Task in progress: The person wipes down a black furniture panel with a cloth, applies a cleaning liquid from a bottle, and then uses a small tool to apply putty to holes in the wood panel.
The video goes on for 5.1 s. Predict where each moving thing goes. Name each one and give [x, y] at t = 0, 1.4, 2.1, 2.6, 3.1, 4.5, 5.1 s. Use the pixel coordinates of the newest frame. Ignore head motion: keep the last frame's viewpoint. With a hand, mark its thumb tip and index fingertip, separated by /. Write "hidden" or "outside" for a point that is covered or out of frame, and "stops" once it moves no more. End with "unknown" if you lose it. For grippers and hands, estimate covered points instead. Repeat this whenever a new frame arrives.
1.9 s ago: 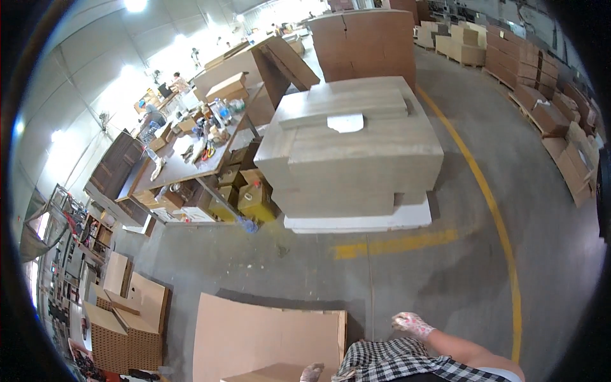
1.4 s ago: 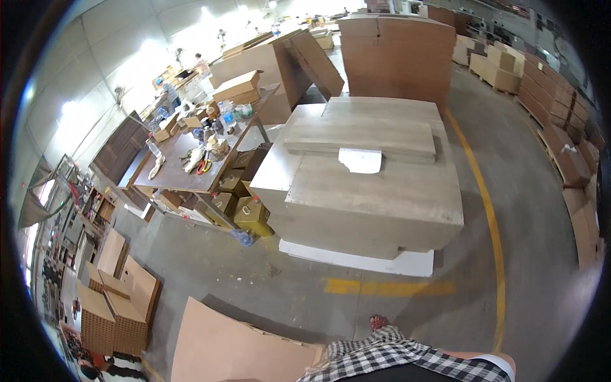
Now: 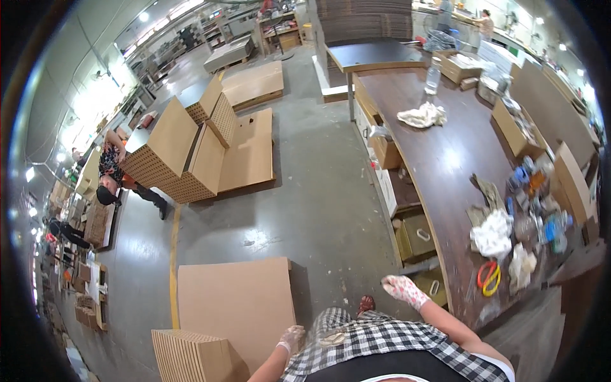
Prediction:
left hand: [298, 329]/[304, 328] [324, 94]/[327, 95] [343, 69]/[342, 75] [342, 66]/[338, 70] [344, 66]/[340, 69] [299, 131]/[300, 132] [294, 178]/[295, 180]
right hand: [384, 286]/[384, 284] [353, 73]/[354, 66] [409, 59]/[414, 55] [421, 66]/[426, 65] [378, 63]/[384, 59] [381, 61]/[386, 58] [391, 64]/[395, 62]

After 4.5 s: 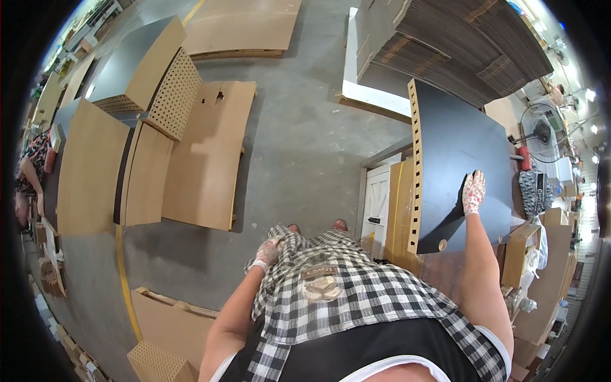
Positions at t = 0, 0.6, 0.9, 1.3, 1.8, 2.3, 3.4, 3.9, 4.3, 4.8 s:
left hand: [282, 243]/[283, 237] [259, 285]/[260, 286] [249, 258]/[250, 257] [257, 193]/[260, 192] [239, 140]/[241, 140] [209, 110]/[210, 113] [148, 102]/[145, 114] [153, 84]/[159, 88] [135, 100]/[123, 111] [154, 89]/[157, 98]
right hand: [469, 175]/[478, 171] [474, 177]/[481, 174] [475, 183]/[481, 179] [486, 183]/[487, 182] [312, 30]/[307, 30] [268, 25]/[267, 29] [183, 19]/[183, 21] [129, 46]/[128, 45] stops

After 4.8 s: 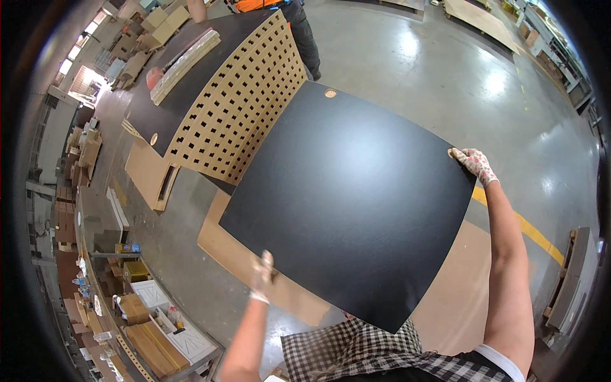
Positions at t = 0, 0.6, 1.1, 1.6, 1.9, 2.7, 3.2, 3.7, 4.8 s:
black furniture panel with two round holes: [351, 199] [354, 225] [342, 250] [332, 260] [336, 276] [295, 349] [242, 366] [176, 369] [100, 277]
left hand: [259, 253]/[262, 246] [263, 277]/[277, 271] [247, 272]/[255, 270] [246, 263]/[256, 259] [252, 271]/[262, 268] [237, 336]/[242, 327] [204, 366]/[209, 356] [170, 371]/[174, 365] [102, 297]/[106, 291]
right hand: [452, 151]/[459, 160] [451, 227]/[456, 236] [438, 251]/[429, 259] [432, 256]/[423, 261] [436, 265]/[426, 270] [416, 301]/[407, 290] [340, 323]/[339, 316] [215, 348]/[232, 332] [107, 241]/[116, 243]

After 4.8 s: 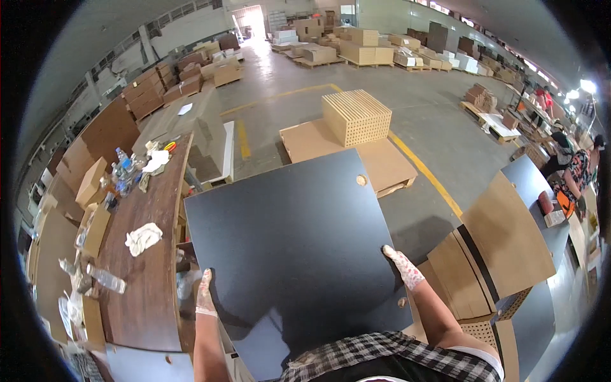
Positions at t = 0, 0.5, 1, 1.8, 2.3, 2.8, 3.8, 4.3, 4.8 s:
black furniture panel with two round holes: [294, 263] [253, 193] [215, 190] [210, 199] [208, 203] [202, 202] [200, 252] [192, 244] [174, 233]
cream wiping cloth: [143, 238] [143, 238] [143, 238] [143, 238] [152, 229] [165, 265] hidden hidden [211, 319]
left hand: [215, 265]/[229, 258] [188, 199]/[197, 201] [161, 206]/[170, 208] [161, 217]/[166, 219] [152, 230]/[149, 233] [154, 265]/[151, 268] [224, 306]/[223, 307] [212, 302]/[212, 297] [196, 322]/[198, 327]
right hand: [394, 247]/[383, 254] [320, 162]/[320, 172] [249, 141]/[249, 148] [223, 146]/[227, 153] [227, 143]/[231, 151] [223, 142]/[228, 154] [193, 170]/[196, 181] [192, 171]/[203, 180] [205, 170]/[211, 176]

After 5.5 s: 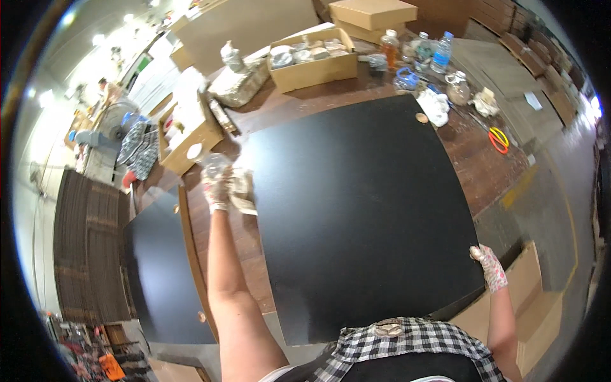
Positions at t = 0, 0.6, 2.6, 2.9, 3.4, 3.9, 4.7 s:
black furniture panel with two round holes: [361, 215] [356, 215] [354, 222] [354, 222] [352, 228] [355, 220] [355, 207]
cream wiping cloth: [241, 190] [239, 263] [270, 366] [365, 371] [420, 332] [434, 325] [431, 314]
clear plastic bottle with white cap: [210, 163] [209, 176] stops
bunch of white and olive rags: [433, 106] [433, 106] [433, 106] [426, 102] [417, 104] [417, 104] [468, 135]
left hand: [231, 165]/[222, 161] [222, 239]/[224, 239] [254, 365]/[240, 360] [344, 376]/[331, 374] [395, 332]/[400, 324] [409, 331]/[406, 315] [409, 313]/[407, 301]
right hand: [473, 250]/[473, 256] [467, 246]/[468, 252] [456, 175]/[452, 174] [409, 130]/[403, 109] [398, 114]/[392, 112] [396, 114]/[393, 118] [476, 138]/[469, 138]

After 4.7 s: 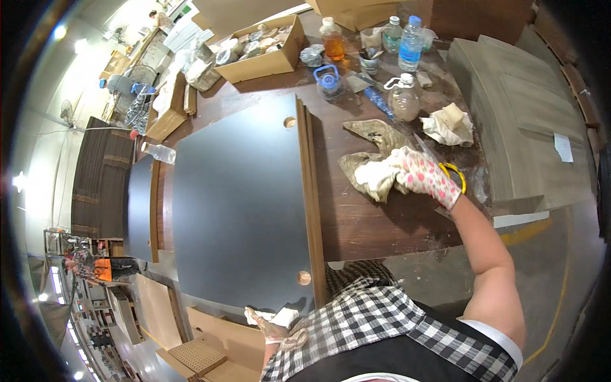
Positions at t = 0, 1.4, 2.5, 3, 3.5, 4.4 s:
black furniture panel with two round holes: [239, 202] [228, 224] [228, 224] [228, 224] [228, 224] hidden
cream wiping cloth: [273, 317] [187, 289] [200, 281] [198, 275] [220, 326] [187, 342]
bunch of white and olive rags: [380, 167] [396, 183] [396, 183] [396, 183] hidden hidden
left hand: [248, 303]/[263, 295] [191, 285]/[181, 285] [200, 278]/[194, 273] [197, 272]/[196, 270] [217, 321]/[212, 317] [183, 341]/[184, 340]
right hand: [398, 174]/[391, 169] [335, 216]/[348, 190] [370, 223]/[380, 205] [349, 204]/[364, 185] [206, 285]/[201, 282] [150, 311]/[151, 312]

